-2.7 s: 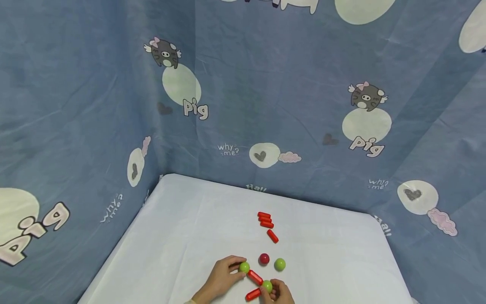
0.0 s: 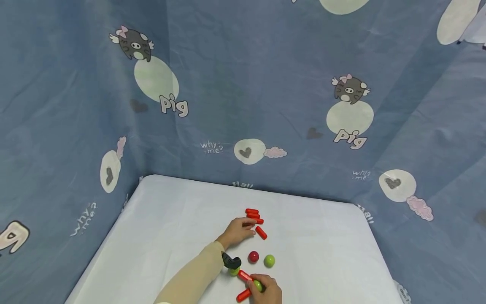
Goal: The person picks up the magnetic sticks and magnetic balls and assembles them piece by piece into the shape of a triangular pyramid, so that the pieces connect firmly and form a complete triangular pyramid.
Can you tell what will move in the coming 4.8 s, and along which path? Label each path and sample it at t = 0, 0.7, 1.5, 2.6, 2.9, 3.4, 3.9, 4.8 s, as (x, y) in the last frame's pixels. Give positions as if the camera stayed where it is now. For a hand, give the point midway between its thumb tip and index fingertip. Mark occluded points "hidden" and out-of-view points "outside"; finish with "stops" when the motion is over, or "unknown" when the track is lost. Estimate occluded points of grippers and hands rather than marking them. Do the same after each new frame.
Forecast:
red magnetic stick: (261, 233) (261, 233) (262, 233) (257, 234) (247, 234) (227, 243) (219, 257) (220, 275)
left hand: (249, 227) (253, 227) (253, 230) (247, 232) (238, 232) (217, 243) (210, 258) (211, 275)

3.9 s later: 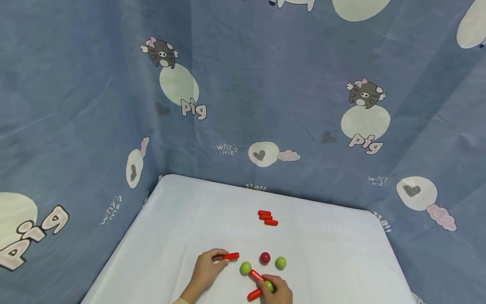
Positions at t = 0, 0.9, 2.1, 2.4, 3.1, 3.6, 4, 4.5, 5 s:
red magnetic stick: (232, 256) (232, 272) (236, 271) (237, 274) (238, 274) stops
green magnetic ball: (269, 286) (269, 286) (269, 286) (269, 286) (267, 288) (263, 293) stops
red magnetic stick: (254, 295) (254, 294) (255, 293) (255, 293) (252, 294) (246, 296) stops
left hand: (223, 256) (223, 272) (228, 271) (229, 276) (231, 277) (232, 279) (232, 279) (232, 279) (232, 271)
right hand: (253, 276) (253, 277) (253, 275) (253, 276) (251, 278) (248, 283) (246, 286) (246, 284) (247, 281)

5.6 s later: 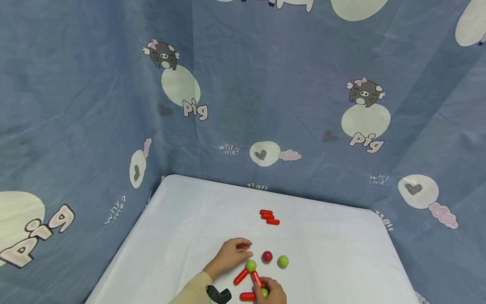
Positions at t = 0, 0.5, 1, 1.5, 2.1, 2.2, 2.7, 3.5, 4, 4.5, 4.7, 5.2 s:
red magnetic stick: (241, 277) (241, 277) (241, 277) (241, 277) (241, 277) (241, 277) (241, 277) (239, 276) (243, 270) stops
red magnetic ball: (267, 257) (267, 257) (268, 254) (266, 251) (239, 256) (236, 260) (229, 274) (226, 283) (226, 280) (230, 273) stops
left hand: (246, 248) (262, 252) (264, 254) (262, 251) (236, 255) (233, 259) (226, 272) (223, 281) (223, 276) (226, 270) stops
right hand: (250, 279) (249, 279) (249, 279) (249, 278) (250, 279) (249, 278) (247, 272) (235, 271) (240, 267) (241, 264) stops

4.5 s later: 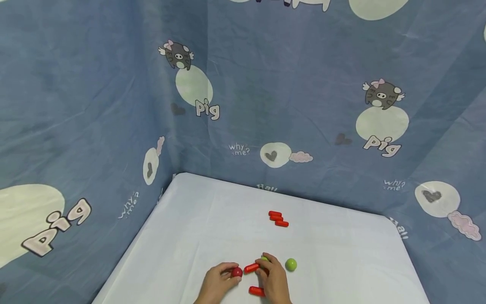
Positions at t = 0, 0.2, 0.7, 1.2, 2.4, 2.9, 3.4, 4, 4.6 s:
left hand: (234, 270) (236, 269) (237, 269) (237, 270) (239, 273) (241, 276) stops
right hand: (248, 264) (248, 264) (251, 264) (251, 280) (252, 288) (251, 286) (250, 284) (249, 281) (260, 270)

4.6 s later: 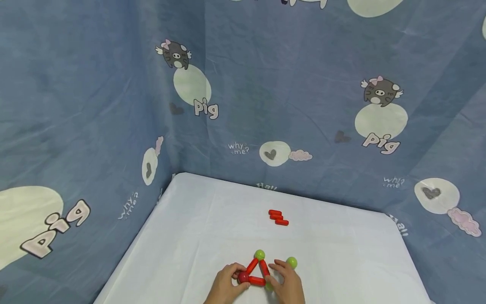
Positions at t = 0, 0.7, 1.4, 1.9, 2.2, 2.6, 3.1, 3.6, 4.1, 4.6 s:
right hand: (260, 269) (303, 256) (290, 235) (284, 224) (283, 222) stops

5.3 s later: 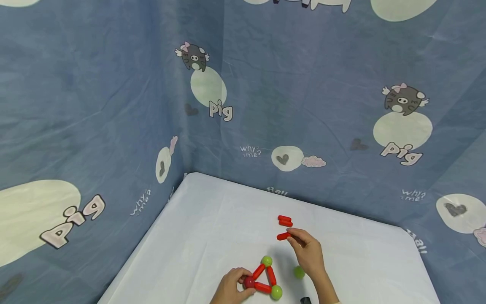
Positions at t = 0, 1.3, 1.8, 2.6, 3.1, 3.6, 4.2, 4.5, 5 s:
red magnetic stick: (284, 236) (271, 256) stops
right hand: (279, 233) (263, 253) (262, 253) (262, 254) (260, 256) (268, 245) (299, 237) (298, 239) (293, 234)

